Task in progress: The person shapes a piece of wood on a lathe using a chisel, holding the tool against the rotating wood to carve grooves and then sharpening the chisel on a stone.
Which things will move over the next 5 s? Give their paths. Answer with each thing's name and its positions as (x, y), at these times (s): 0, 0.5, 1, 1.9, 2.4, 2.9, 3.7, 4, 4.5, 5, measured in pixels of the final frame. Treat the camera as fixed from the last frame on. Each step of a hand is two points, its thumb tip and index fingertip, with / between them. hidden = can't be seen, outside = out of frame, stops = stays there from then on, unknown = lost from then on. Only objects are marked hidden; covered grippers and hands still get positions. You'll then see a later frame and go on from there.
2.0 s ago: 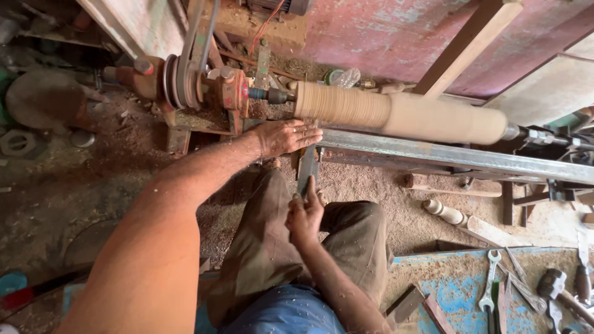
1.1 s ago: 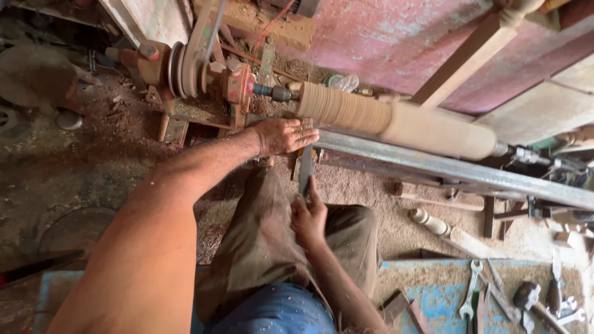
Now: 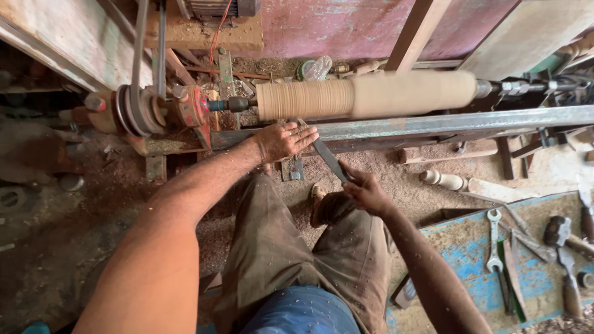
flat steel chisel: (331, 162) (305, 168) (324, 165) (321, 167) (326, 164) (315, 167) (320, 166) (325, 168) (343, 165) (328, 163)
left hand: (302, 141)/(315, 136) (301, 143)/(317, 138) (301, 141)/(314, 137) (308, 136)/(328, 135) (303, 134)/(324, 134) (297, 136)/(326, 135) (293, 136)/(326, 135) (294, 169)/(326, 142) (314, 143)/(339, 139) (305, 145)/(337, 136)
right hand: (343, 185)/(338, 161) (294, 198)/(309, 175) (336, 194)/(335, 170) (319, 198)/(329, 175) (334, 198)/(339, 177) (304, 197)/(319, 174) (316, 198)/(326, 176) (319, 198)/(331, 177) (354, 195)/(353, 173) (324, 195)/(334, 174)

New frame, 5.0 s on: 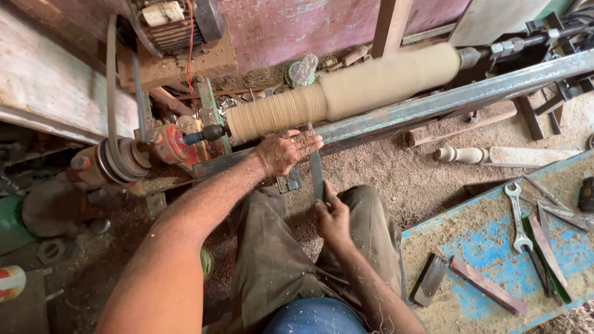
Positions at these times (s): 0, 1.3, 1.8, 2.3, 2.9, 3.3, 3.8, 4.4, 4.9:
flat steel chisel: (316, 172) (322, 182) (348, 175) (323, 177) (346, 169) (331, 177) (339, 167) (335, 169) (331, 165)
left hand: (292, 157)/(320, 143) (311, 163)/(334, 146) (315, 153)/(335, 145) (301, 146)/(329, 141) (311, 137)/(328, 133) (306, 142)/(335, 138) (310, 141)/(336, 137) (308, 142)/(323, 135) (298, 150)/(316, 139)
right hand: (316, 205)/(325, 182) (316, 212)/(330, 189) (362, 199)/(357, 172) (320, 208)/(331, 184) (359, 196)/(359, 171) (329, 207)/(337, 184) (345, 201)/(349, 177) (348, 199)/(347, 177) (349, 192)/(344, 168)

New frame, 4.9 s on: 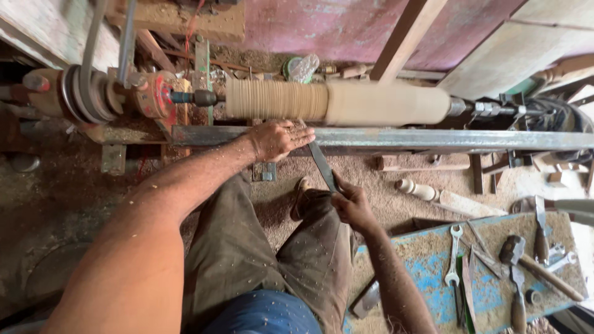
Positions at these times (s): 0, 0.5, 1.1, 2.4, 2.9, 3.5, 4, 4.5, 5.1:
flat steel chisel: (322, 164) (305, 166) (320, 160) (291, 167) (291, 166) (284, 170) (287, 164) (261, 168) (283, 161)
left hand: (293, 141)/(314, 135) (292, 138)/(310, 133) (278, 146)/(302, 129) (271, 134)/(295, 131) (267, 137)/(287, 132) (267, 142)/(286, 132) (265, 134)/(279, 128) (260, 137)/(278, 128) (250, 136)/(269, 128)
right hand: (333, 194)/(333, 170) (299, 198)/(309, 176) (334, 187)/(330, 165) (289, 199)/(299, 176) (296, 198)/(301, 174) (286, 203)/(293, 179) (294, 196)/(298, 170) (248, 195)/(268, 171) (296, 194)/(296, 167)

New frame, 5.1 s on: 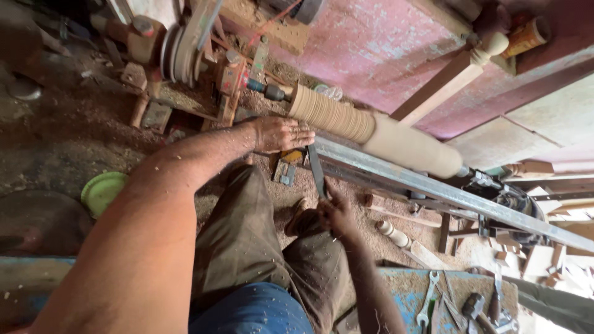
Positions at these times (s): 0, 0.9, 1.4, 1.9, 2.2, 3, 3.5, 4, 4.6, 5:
flat steel chisel: (316, 170) (305, 168) (315, 162) (310, 193) (342, 204) (351, 193) (350, 191) (352, 192) (352, 193) (346, 191)
left hand: (295, 139)/(314, 138) (285, 133)/(303, 134) (286, 132)/(300, 130) (287, 164)/(309, 160) (328, 180)/(352, 178) (336, 158)/(358, 167) (338, 158)/(359, 166) stops
right hand: (321, 202)/(325, 178) (308, 197)/(311, 175) (327, 187)/(325, 164) (315, 226)/(320, 203) (335, 234)/(348, 216) (352, 220)/(361, 204) (347, 223)/(355, 206) (352, 218)/(357, 203) (351, 216)/(358, 200) (344, 213)/(350, 199)

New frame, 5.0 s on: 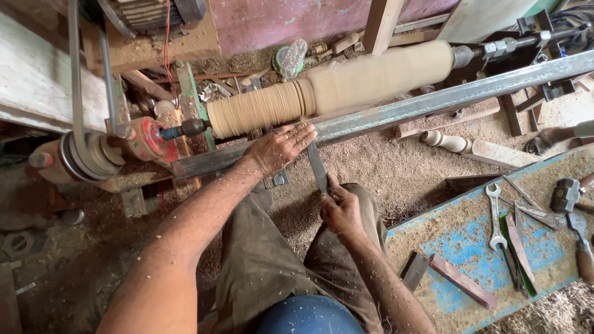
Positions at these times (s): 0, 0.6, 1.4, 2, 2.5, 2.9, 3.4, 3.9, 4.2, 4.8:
right hand: (323, 195)/(326, 174) (325, 195)/(331, 172) (317, 202)/(325, 179) (329, 201)/(333, 183) (325, 203)/(330, 180) (319, 200)/(323, 177) (312, 203)/(321, 179) (312, 200)/(321, 176) (331, 200)/(334, 179) (325, 201)/(329, 179)

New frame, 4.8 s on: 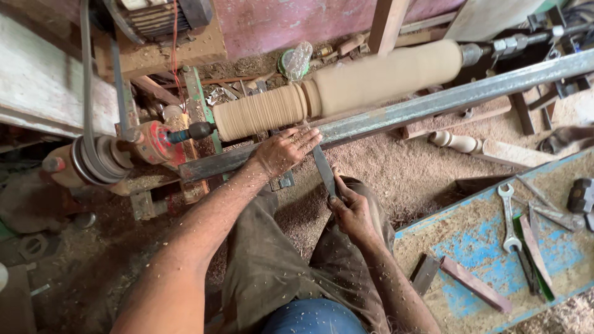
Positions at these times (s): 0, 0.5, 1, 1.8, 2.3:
flat steel chisel: (324, 170) (316, 170) (310, 169) (319, 173) (362, 216)
left hand: (301, 142)/(317, 137) (298, 144)/(317, 135) (297, 144)/(315, 130) (300, 143)/(316, 133) (274, 198)/(280, 185)
right hand: (333, 203)/(337, 180) (317, 200)/(325, 175) (311, 197)/(321, 172) (320, 204)/(327, 178) (369, 254)/(373, 239)

